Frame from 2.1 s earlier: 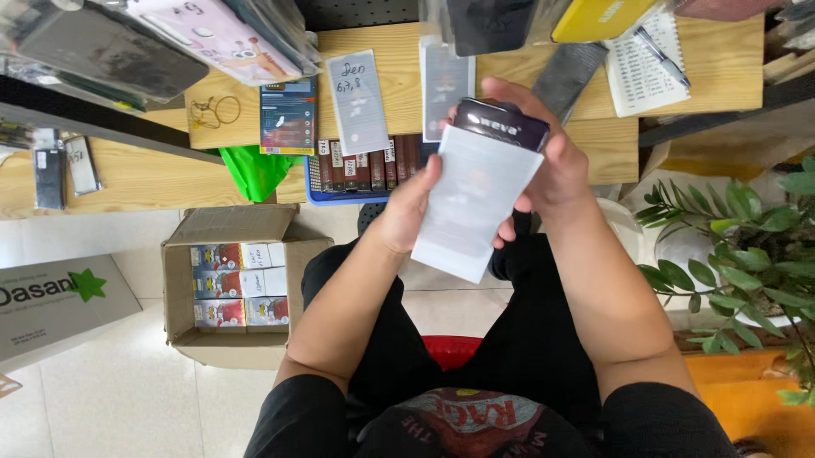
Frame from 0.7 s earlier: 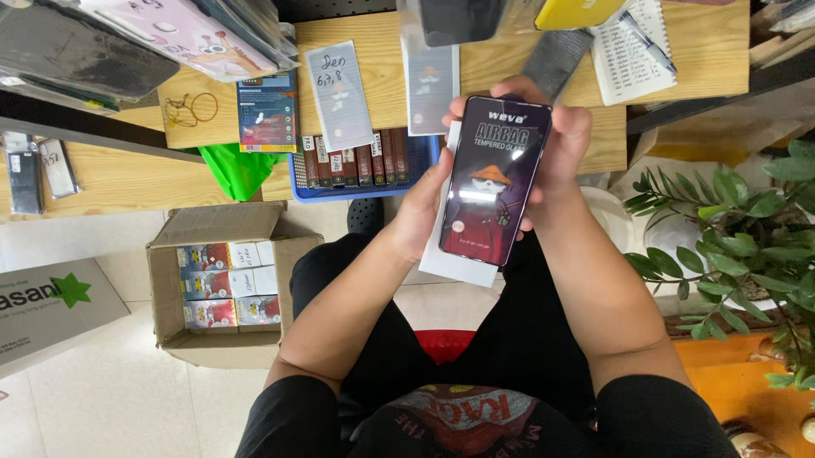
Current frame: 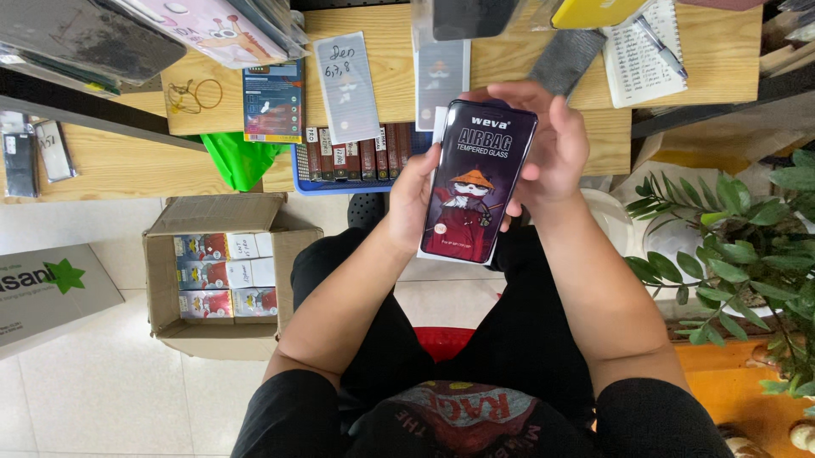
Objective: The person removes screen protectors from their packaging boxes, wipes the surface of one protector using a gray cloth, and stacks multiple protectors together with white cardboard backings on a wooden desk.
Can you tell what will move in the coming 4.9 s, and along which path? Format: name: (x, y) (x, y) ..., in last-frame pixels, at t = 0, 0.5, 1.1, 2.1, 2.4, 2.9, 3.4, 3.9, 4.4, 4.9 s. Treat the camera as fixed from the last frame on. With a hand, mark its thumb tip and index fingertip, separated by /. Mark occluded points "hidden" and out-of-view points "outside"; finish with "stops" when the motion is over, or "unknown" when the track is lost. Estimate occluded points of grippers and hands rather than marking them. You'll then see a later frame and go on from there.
purple Weva tempered glass screen protector: (476, 182) (466, 172) (482, 177) (477, 187) (470, 183) (452, 163) (451, 154) (404, 128) (462, 157) (424, 134)
white translucent paper sleeve: (456, 191) (441, 175) (458, 177) (450, 180) (446, 177) (429, 165) (431, 156) (388, 134) (442, 160) (407, 141)
left hand: (437, 146)/(511, 151) (422, 146)/(488, 147) (454, 156)/(500, 159) (441, 163)/(483, 155) (429, 159)/(474, 153) (410, 135)/(462, 136) (412, 128)/(464, 131) (355, 101)/(443, 96) (430, 126)/(485, 141) (378, 111)/(431, 103)
right hand: (560, 98)/(493, 94) (515, 188)/(538, 116) (495, 200)/(483, 118) (515, 199)/(500, 121) (489, 214)/(467, 139) (479, 232)/(445, 165) (465, 221)/(438, 150) (427, 260)/(391, 206) (506, 181)/(482, 111) (432, 235)/(407, 168)

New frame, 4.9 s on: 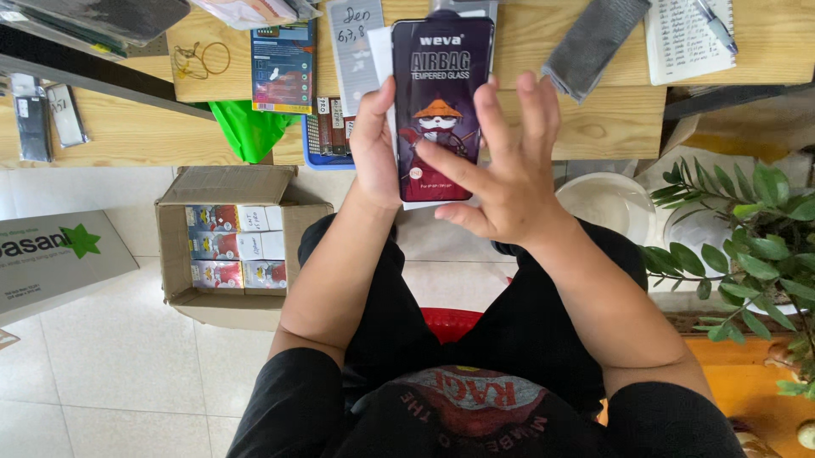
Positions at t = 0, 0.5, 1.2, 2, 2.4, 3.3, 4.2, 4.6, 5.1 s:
purple Weva tempered glass screen protector: (439, 109) (418, 103) (417, 101) (477, 125) (495, 144) (485, 138) (442, 109) (397, 88) (382, 83)
white translucent paper sleeve: (420, 117) (398, 111) (395, 107) (452, 132) (469, 150) (465, 146) (414, 108) (390, 100) (386, 102)
left hand: (390, 82)/(449, 75) (366, 77)/(418, 59) (360, 73)/(449, 53) (431, 86)/(510, 100) (461, 110)/(517, 118) (439, 112)/(513, 115) (390, 69)/(454, 59) (337, 56)/(419, 45) (322, 48)/(398, 7)
right hand: (443, 220)/(419, 146) (435, 233)/(416, 162) (418, 256)/(386, 198) (464, 232)/(423, 163) (516, 188)/(492, 100) (541, 151)/(556, 53) (503, 183)/(487, 89) (478, 213)/(444, 129) (476, 228)/(441, 151)

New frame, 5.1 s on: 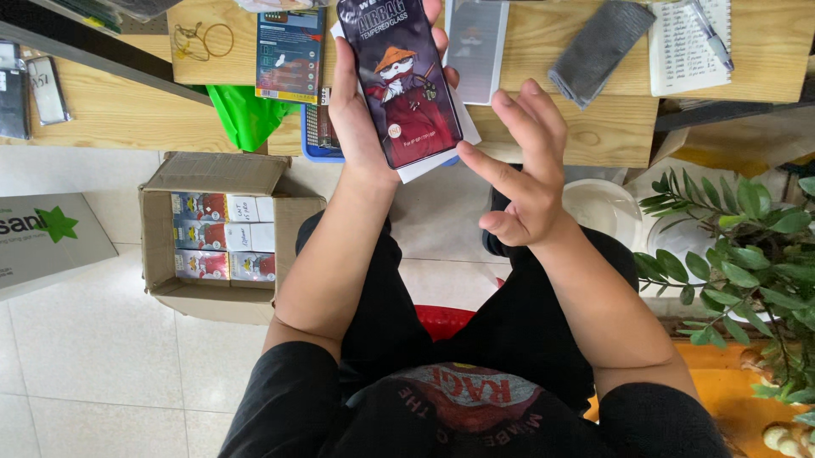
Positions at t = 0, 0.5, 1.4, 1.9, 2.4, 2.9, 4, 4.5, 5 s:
purple Weva tempered glass screen protector: (400, 76) (415, 84) (415, 92) (421, 89) (453, 95) (512, 143) (516, 139) (552, 105) (584, 121)
white translucent paper sleeve: (402, 95) (414, 101) (411, 102) (408, 105) (432, 112) (490, 148) (519, 124) (519, 125) (448, 98)
left hand: (342, 36)/(421, 1) (357, 47)/(439, 34) (360, 46)/(383, 14) (371, 45)/(379, 5) (426, 75)/(423, 8) (484, 131)/(520, 54) (526, 159)/(533, 62) (544, 157)/(523, 56) (423, 61)/(452, 13)
right hand: (493, 225)/(458, 147) (483, 216)/(457, 146) (485, 222)/(451, 157) (478, 232)/(446, 164) (485, 232)/(442, 166) (533, 200)/(489, 131) (570, 150)/(548, 69) (547, 130)/(558, 47) (684, 70)/(604, 21)

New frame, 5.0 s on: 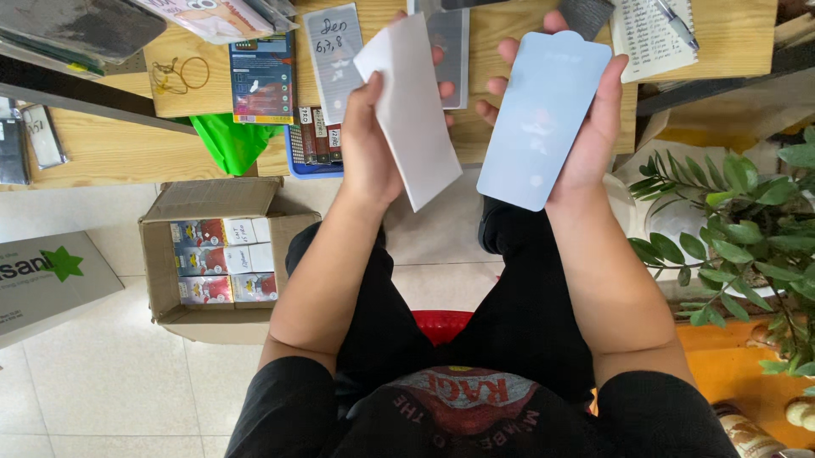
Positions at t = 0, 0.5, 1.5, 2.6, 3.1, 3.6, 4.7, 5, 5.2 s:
purple Weva tempered glass screen protector: (541, 120) (526, 141) (515, 143) (516, 144) (513, 141) stops
white translucent paper sleeve: (410, 109) (417, 107) (430, 120) (441, 128) (441, 128) (443, 128) (442, 115) (446, 117) (447, 119)
left hand: (378, 78)/(406, 29) (378, 75)/(435, 54) (405, 77)/(427, 85) (420, 85)/(450, 92) (424, 88)/(449, 98) (427, 89)/(451, 100) (446, 118)/(438, 130) (450, 122)/(437, 136) (450, 125)/(441, 135)
right hand: (624, 63)/(549, 22) (606, 88)/(527, 49) (589, 85)/(513, 49) (583, 82)/(514, 50) (578, 89)/(514, 54) (577, 81)/(515, 51) (586, 84)/(523, 49) stops

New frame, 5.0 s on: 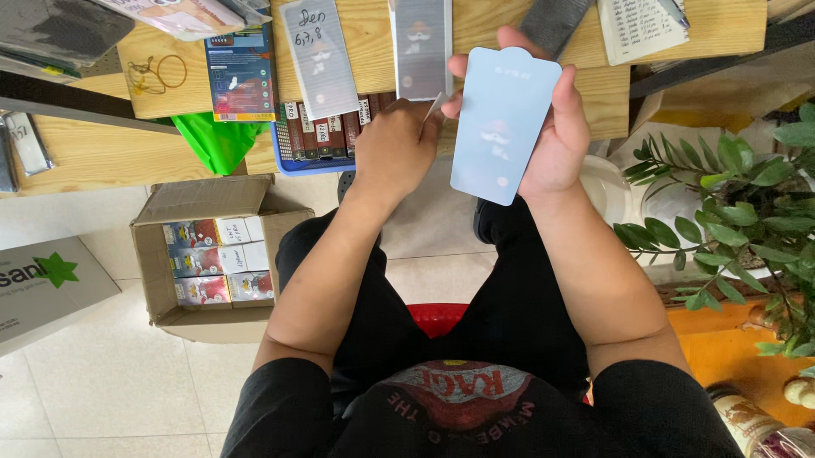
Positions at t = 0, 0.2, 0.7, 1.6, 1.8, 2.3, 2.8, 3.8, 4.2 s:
purple Weva tempered glass screen protector: (503, 126) (500, 126) (499, 122) (498, 123) (497, 122) (495, 122) (500, 123) (495, 111) (559, 36)
white translucent paper sleeve: (432, 108) (433, 110) (434, 114) (439, 118) (440, 118) (439, 119) (441, 124) (420, 99) (420, 71)
left hand: (436, 113)/(424, 128) (436, 116)/(428, 126) (434, 121)/(436, 119) (441, 126)/(443, 116) (440, 126)/(442, 120) (438, 128)/(441, 122) (443, 131)/(446, 125) (420, 84)/(424, 104) (417, 83)/(426, 53)
right hand: (569, 72)/(501, 35) (567, 73)/(502, 35) (565, 69)/(501, 35) (561, 72)/(494, 37) (559, 70)/(493, 36) (556, 65)/(491, 33) (569, 60)/(495, 31) (563, 45)/(498, 15) (666, 14)/outside

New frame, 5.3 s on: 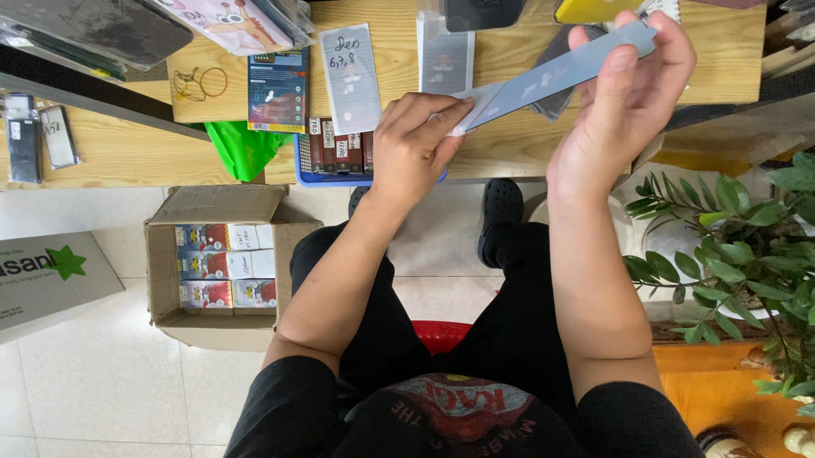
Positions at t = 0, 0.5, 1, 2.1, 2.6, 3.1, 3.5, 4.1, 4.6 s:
purple Weva tempered glass screen protector: (555, 76) (481, 99) (427, 109) (451, 118) (450, 118) (445, 86) (452, 99) (448, 94) (454, 84)
white translucent paper sleeve: (466, 111) (466, 110) (426, 106) (450, 118) (449, 118) (443, 86) (452, 98) (446, 93) (453, 83)
left hand: (464, 124)/(469, 102) (466, 119)/(469, 105) (391, 75)/(405, 66) (430, 120)/(382, 127) (428, 122)/(383, 132) (419, 89)/(379, 93) (399, 89)/(404, 69) (401, 81)/(401, 68) (384, 76)/(368, 61)
right hand: (619, 55)/(653, 26) (540, 79)/(531, 39) (440, 144)/(447, 119) (480, 107)/(515, 118) (478, 108)/(511, 114) (489, 83)/(507, 79) (513, 92)/(498, 67) (500, 88)/(487, 66) (495, 97)/(491, 85)

